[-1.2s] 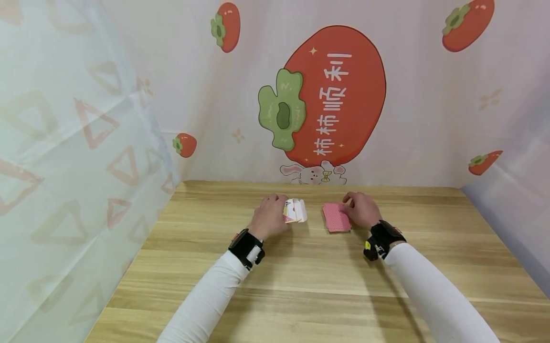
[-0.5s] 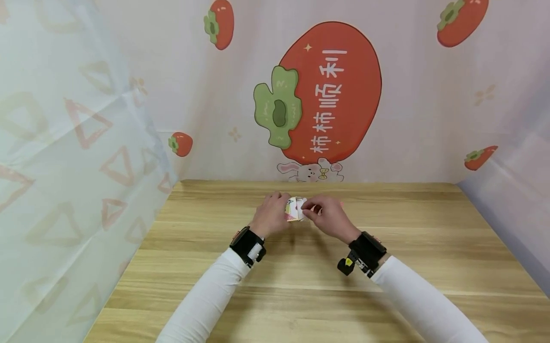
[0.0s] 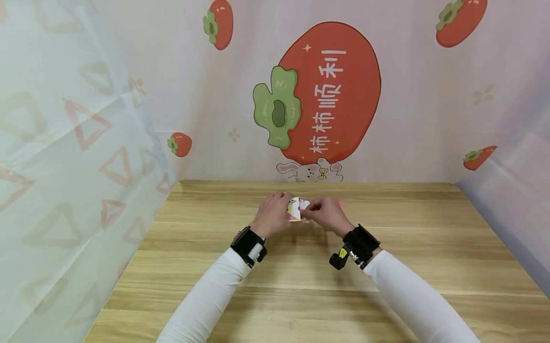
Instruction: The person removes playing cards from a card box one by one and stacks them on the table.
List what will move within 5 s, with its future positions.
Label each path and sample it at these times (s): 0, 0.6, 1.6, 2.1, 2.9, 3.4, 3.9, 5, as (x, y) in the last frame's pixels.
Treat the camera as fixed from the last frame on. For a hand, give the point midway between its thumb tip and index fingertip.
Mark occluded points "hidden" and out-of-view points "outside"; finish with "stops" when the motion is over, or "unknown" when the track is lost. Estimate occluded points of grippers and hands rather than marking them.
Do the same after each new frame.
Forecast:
pink-backed playing card: hidden (304, 207) (303, 203) (306, 201) (331, 201) (332, 211) stops
right hand: (298, 216) (300, 218) (309, 213) (317, 207) (339, 193) (337, 202) (339, 202) (336, 206)

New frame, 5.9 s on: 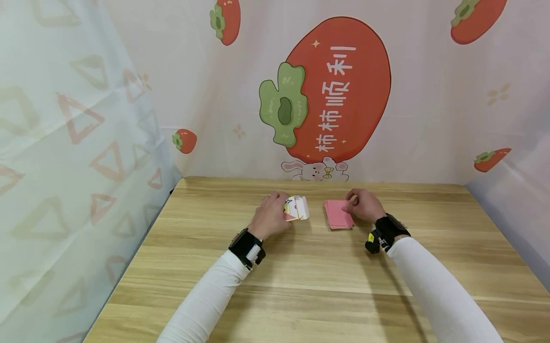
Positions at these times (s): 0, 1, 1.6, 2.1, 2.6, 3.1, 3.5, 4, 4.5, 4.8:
pink-backed playing card: hidden hidden hidden hidden (306, 205) (308, 206) (313, 202) (333, 193) (343, 205) (342, 210)
right hand: (342, 206) (336, 204) (301, 212) (303, 219) (303, 219) (309, 215) (322, 204) (342, 188) (346, 197) (343, 202)

